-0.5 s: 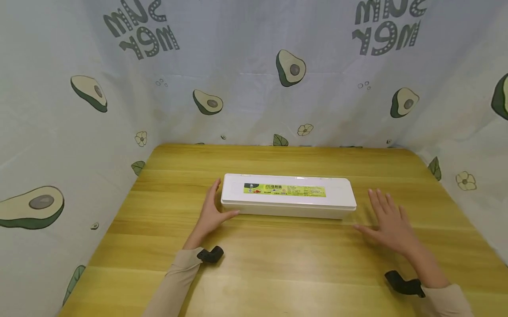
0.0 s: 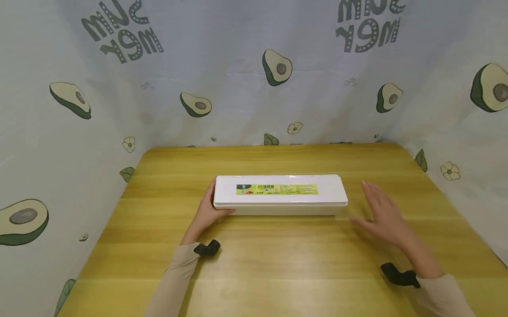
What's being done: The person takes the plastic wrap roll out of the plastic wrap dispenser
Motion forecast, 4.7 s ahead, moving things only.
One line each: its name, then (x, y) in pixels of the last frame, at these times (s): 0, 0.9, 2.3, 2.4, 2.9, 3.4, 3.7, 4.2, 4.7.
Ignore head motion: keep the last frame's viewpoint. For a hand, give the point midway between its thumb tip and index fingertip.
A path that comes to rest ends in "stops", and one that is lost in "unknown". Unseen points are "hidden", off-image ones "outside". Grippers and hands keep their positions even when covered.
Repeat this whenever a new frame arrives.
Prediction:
right hand: (367, 200) (359, 195) (338, 191) (337, 190) (333, 190) (326, 190) (318, 189) (315, 187) (308, 189)

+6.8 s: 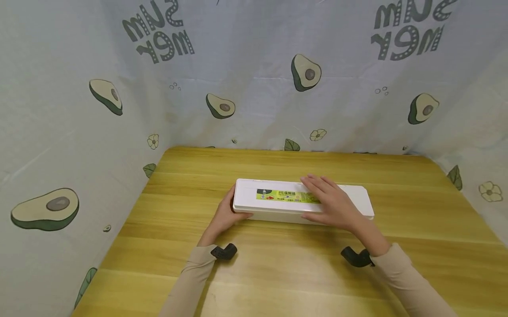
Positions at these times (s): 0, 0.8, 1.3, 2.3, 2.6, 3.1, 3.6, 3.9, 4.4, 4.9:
white dispenser lid with green label: (302, 197) (302, 197) (302, 197) (306, 198) (307, 198) (313, 199) (320, 201) (325, 201) (332, 203) (342, 204)
right hand: (310, 199) (301, 201) (297, 202) (300, 203) (302, 204) (306, 204) (313, 205) (318, 206) (325, 207) (335, 206)

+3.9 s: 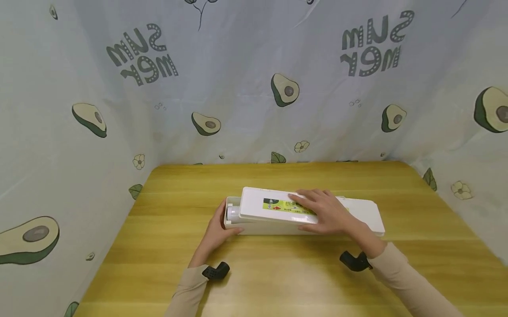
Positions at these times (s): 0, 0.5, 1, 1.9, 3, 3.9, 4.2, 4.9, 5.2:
white dispenser lid with green label: (310, 208) (317, 209) (326, 209) (341, 211) (358, 213) (374, 217) (381, 218) (390, 220) (397, 221)
right hand: (304, 213) (311, 213) (319, 212) (335, 213) (350, 213) (363, 215) (369, 216) (379, 215) (385, 214)

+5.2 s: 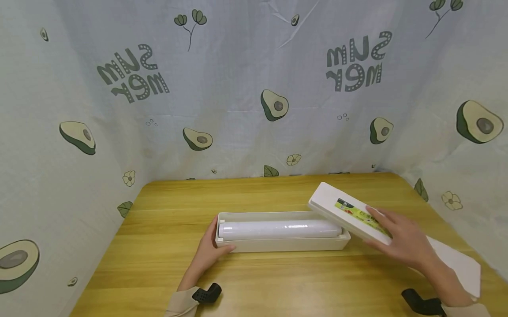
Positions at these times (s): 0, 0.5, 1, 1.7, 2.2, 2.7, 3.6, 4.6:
white dispenser lid with green label: (388, 232) (394, 232) (398, 232) (402, 231) (406, 233) (412, 235) (420, 235) (426, 237)
right hand: (376, 225) (382, 224) (387, 223) (391, 221) (396, 222) (401, 223) (408, 221) (415, 222)

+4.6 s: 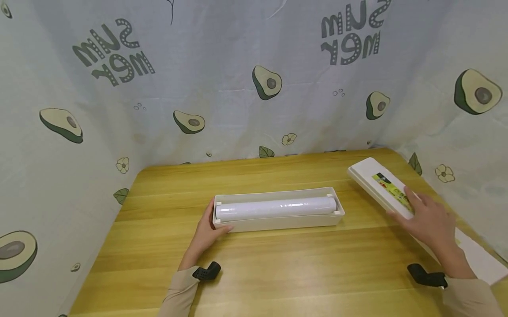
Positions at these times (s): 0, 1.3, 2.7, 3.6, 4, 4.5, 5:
white dispenser lid with green label: (419, 212) (431, 215) (438, 220) (443, 222) (443, 221) (446, 222) (450, 224)
right hand: (409, 198) (422, 199) (433, 201) (441, 203) (443, 204) (446, 205) (448, 205)

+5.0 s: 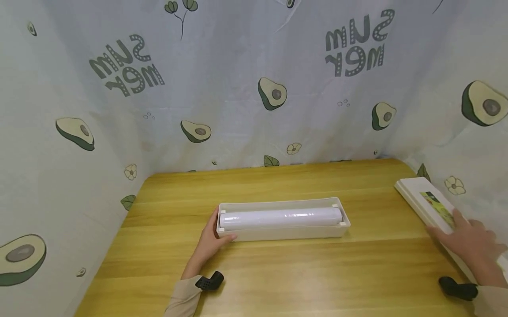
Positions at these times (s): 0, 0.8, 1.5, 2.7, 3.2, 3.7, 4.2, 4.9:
right hand: (458, 217) (462, 220) (460, 219) (457, 217) (448, 209) (439, 209) (435, 208) (429, 205)

